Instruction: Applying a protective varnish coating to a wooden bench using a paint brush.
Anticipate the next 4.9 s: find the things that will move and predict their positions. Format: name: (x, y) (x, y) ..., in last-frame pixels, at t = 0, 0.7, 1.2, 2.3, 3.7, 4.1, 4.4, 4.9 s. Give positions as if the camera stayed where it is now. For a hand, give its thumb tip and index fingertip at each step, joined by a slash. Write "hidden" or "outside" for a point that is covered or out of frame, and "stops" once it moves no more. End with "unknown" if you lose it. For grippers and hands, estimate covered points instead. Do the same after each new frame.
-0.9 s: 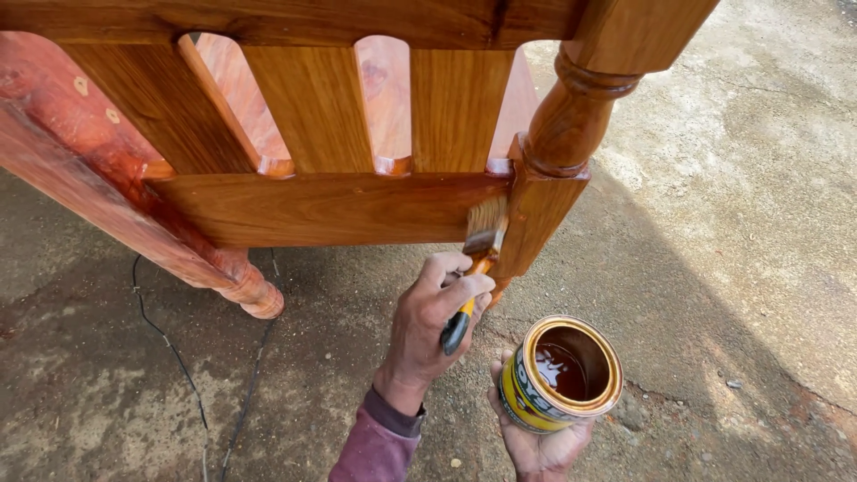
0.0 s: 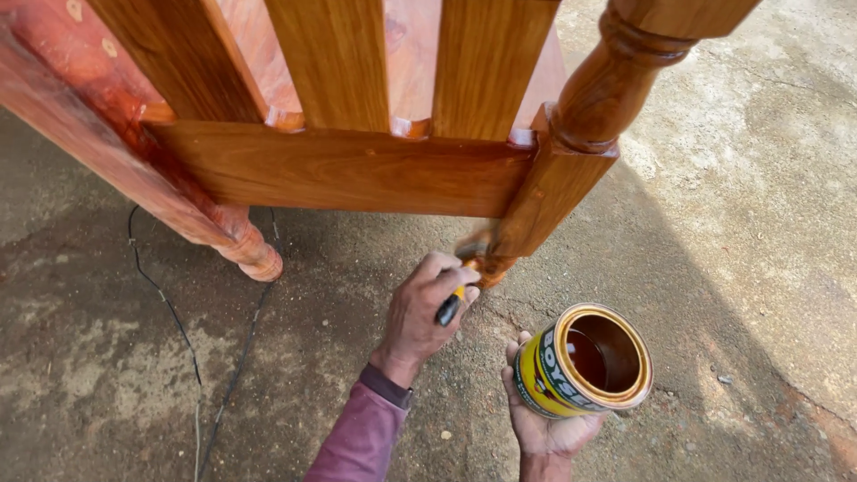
paint brush with yellow and black handle: (465, 274) (413, 287) (306, 310) (594, 285) (587, 335) (81, 344) outside outside
open yellow varnish can: (583, 364) (580, 373) (510, 355) (418, 380) hidden hidden (352, 324) (280, 377)
left hand: (476, 292)/(471, 277) (414, 280)/(415, 277) (294, 291)/(302, 292) (607, 316)/(604, 311) (595, 369)/(584, 349) (155, 366)/(127, 303) outside outside
right hand: (613, 383)/(554, 337) (610, 390)/(549, 341) (538, 365)/(483, 325) (460, 376)/(427, 365) unknown

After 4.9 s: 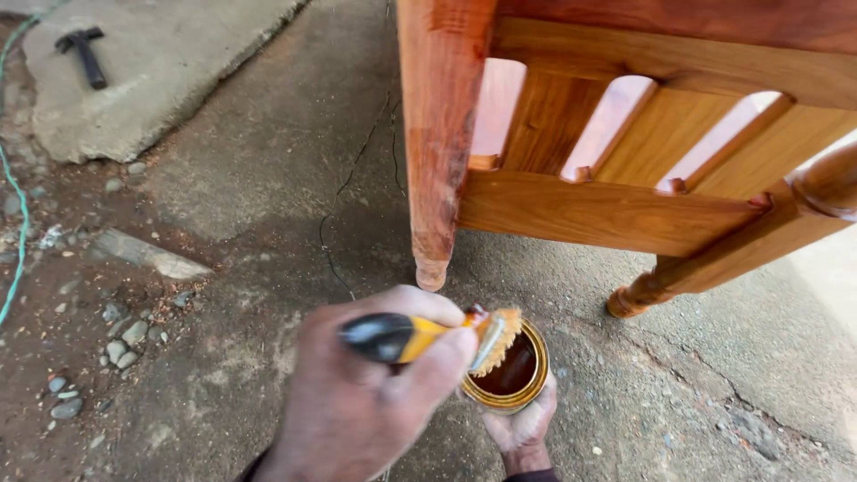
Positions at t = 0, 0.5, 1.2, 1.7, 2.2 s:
paint brush with yellow and black handle: (442, 339) (478, 369) (483, 356) (484, 351) (452, 331)
open yellow varnish can: (505, 368) (495, 385) (504, 382) (504, 387) (506, 376)
left hand: (457, 333)/(451, 332) (491, 367)/(477, 374) (497, 360)/(485, 370) (499, 356)/(483, 357) (448, 324)/(448, 327)
right hand: (550, 365)/(513, 333) (530, 370)/(497, 350) (546, 367)/(516, 350) (549, 370)/(518, 355) (557, 367)/(524, 344)

